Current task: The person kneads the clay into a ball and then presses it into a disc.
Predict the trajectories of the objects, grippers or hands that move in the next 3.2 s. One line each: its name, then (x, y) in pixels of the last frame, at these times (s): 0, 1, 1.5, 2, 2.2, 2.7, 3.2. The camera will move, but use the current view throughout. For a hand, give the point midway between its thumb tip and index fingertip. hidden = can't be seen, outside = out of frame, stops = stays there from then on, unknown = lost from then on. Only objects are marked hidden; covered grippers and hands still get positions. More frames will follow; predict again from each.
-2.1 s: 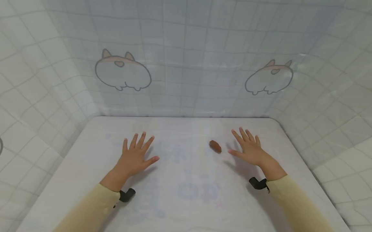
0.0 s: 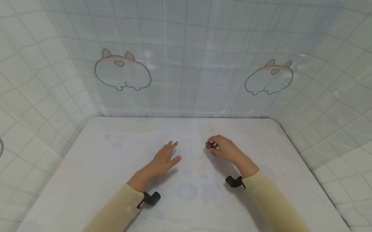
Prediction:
brown clay lump: (210, 145) (193, 145) (187, 147) (183, 149) (184, 151) (189, 157) (186, 157)
left hand: (173, 150) (180, 139) (174, 134) (173, 132) (175, 133) (182, 136) (168, 127)
right hand: (204, 148) (189, 145) (183, 148) (180, 152) (184, 142) (188, 124) (185, 133)

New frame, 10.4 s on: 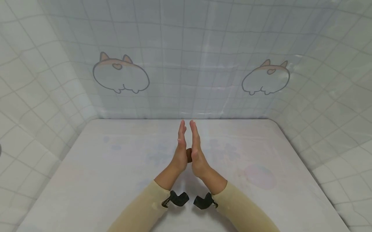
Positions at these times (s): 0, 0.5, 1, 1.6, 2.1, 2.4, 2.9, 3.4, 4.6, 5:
left hand: (176, 129) (184, 134) (174, 130) (170, 122) (180, 128) (183, 132) (176, 130) (170, 122) (183, 132) (178, 130)
right hand: (190, 136) (200, 125) (187, 128) (191, 131) (195, 130) (195, 125) (188, 124) (185, 130) (193, 119) (189, 121)

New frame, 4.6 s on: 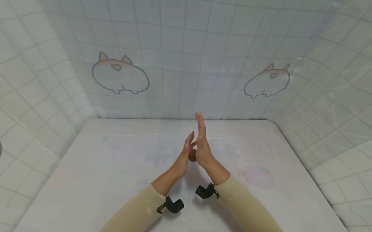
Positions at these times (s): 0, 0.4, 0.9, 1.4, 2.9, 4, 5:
left hand: (185, 137) (180, 136) (174, 128) (175, 126) (179, 136) (180, 135) (176, 133)
right hand: (195, 125) (192, 127) (186, 135) (186, 141) (187, 131) (190, 142) (190, 133)

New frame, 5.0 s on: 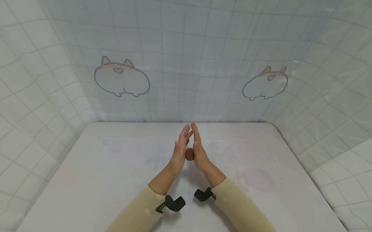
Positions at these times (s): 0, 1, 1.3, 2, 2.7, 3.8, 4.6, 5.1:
left hand: (177, 132) (185, 143) (185, 143) (174, 130) (183, 137) (177, 131) (182, 134) (183, 137)
right hand: (190, 133) (197, 131) (195, 131) (186, 143) (192, 134) (187, 136) (195, 135) (195, 131)

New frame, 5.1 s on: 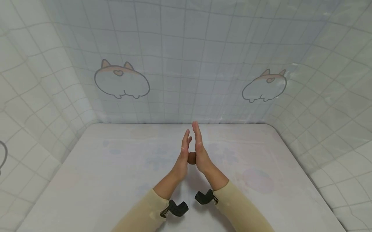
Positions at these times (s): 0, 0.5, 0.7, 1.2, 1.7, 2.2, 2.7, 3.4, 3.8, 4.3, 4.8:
left hand: (181, 139) (178, 136) (181, 137) (188, 144) (179, 137) (173, 130) (182, 138) (179, 140) (174, 137) (175, 134) (184, 142)

